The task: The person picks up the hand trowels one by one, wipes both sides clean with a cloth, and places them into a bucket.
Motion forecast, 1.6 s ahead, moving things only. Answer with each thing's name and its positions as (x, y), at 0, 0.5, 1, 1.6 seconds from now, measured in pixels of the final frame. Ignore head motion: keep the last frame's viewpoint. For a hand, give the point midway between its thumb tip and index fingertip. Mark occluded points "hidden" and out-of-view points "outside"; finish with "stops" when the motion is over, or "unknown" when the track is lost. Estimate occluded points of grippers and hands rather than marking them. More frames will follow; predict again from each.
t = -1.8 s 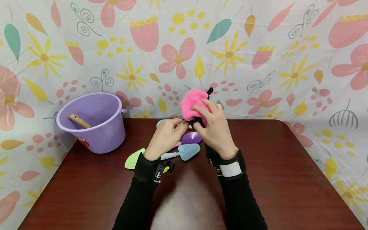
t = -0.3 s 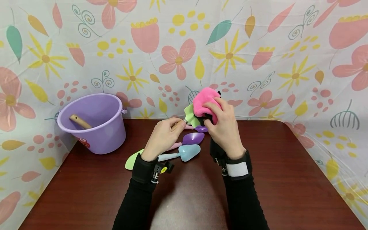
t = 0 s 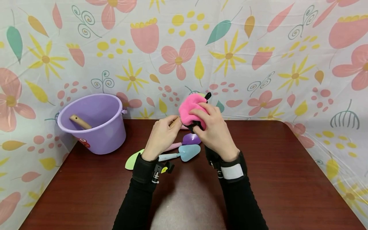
pink and gray cloth: (194, 112) (195, 111) (212, 106) (224, 118)
left hand: (189, 122) (191, 126) (198, 131) (196, 124)
right hand: (200, 120) (200, 118) (217, 110) (233, 99)

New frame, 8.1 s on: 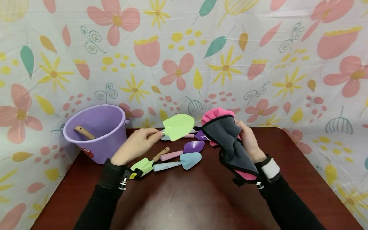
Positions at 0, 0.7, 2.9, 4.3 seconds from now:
pink and gray cloth: hidden (247, 158) (246, 168) (246, 169)
green trowel with wooden handle: hidden (103, 122) hidden (85, 136)

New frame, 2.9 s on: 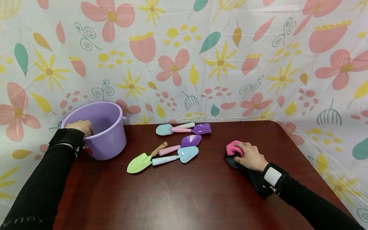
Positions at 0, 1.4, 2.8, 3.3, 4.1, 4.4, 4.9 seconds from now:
pink and gray cloth: (241, 161) (241, 161) (237, 158) (241, 156) (216, 133) (201, 124) (194, 120)
light blue trowel with pale blue handle: (178, 157) (178, 157) (179, 156) (180, 153) (186, 129) (184, 128) (181, 128)
right hand: (239, 151) (244, 150) (238, 150) (241, 141) (218, 122) (204, 117) (198, 116)

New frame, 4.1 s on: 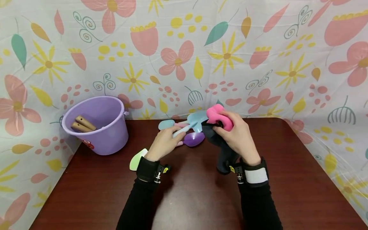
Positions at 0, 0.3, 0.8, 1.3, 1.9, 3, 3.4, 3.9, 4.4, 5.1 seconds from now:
pink and gray cloth: (220, 131) (205, 122) (198, 117) (206, 112) (218, 114) (203, 123) (212, 119) (212, 115) (197, 117) (204, 120)
right hand: (223, 120) (208, 114) (202, 113) (211, 110) (224, 110) (211, 124) (220, 119) (220, 115) (202, 121) (211, 120)

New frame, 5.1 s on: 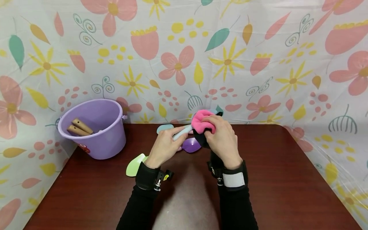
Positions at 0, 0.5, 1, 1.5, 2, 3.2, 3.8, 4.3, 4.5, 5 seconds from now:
pink and gray cloth: (204, 125) (212, 121) (206, 124) (200, 123) (222, 117) (217, 135) (226, 128) (217, 135) (216, 138) (223, 133)
light blue trowel with pale blue handle: (190, 128) (194, 127) (192, 130) (189, 132) (193, 129) (202, 130) (194, 126) (203, 127) (205, 129) (201, 137)
left hand: (194, 132) (195, 133) (194, 133) (194, 133) (194, 134) (199, 139) (193, 132) (199, 136) (201, 141) (192, 146)
right hand: (210, 125) (220, 121) (212, 125) (207, 124) (231, 113) (228, 114) (236, 112) (228, 115) (229, 119) (238, 120)

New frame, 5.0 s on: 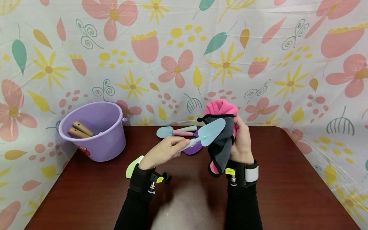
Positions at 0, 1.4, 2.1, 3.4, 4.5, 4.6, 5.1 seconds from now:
pink and gray cloth: (222, 134) (221, 136) (216, 139) (214, 133) (234, 130) (238, 131) (243, 145)
light blue trowel with pale blue handle: (200, 139) (203, 130) (197, 125) (186, 134) (117, 115) (106, 114) (90, 128)
left hand: (191, 148) (202, 140) (195, 136) (181, 143) (113, 118) (104, 115) (89, 129)
right hand: (236, 122) (234, 122) (225, 122) (226, 120) (232, 111) (237, 113) (242, 126)

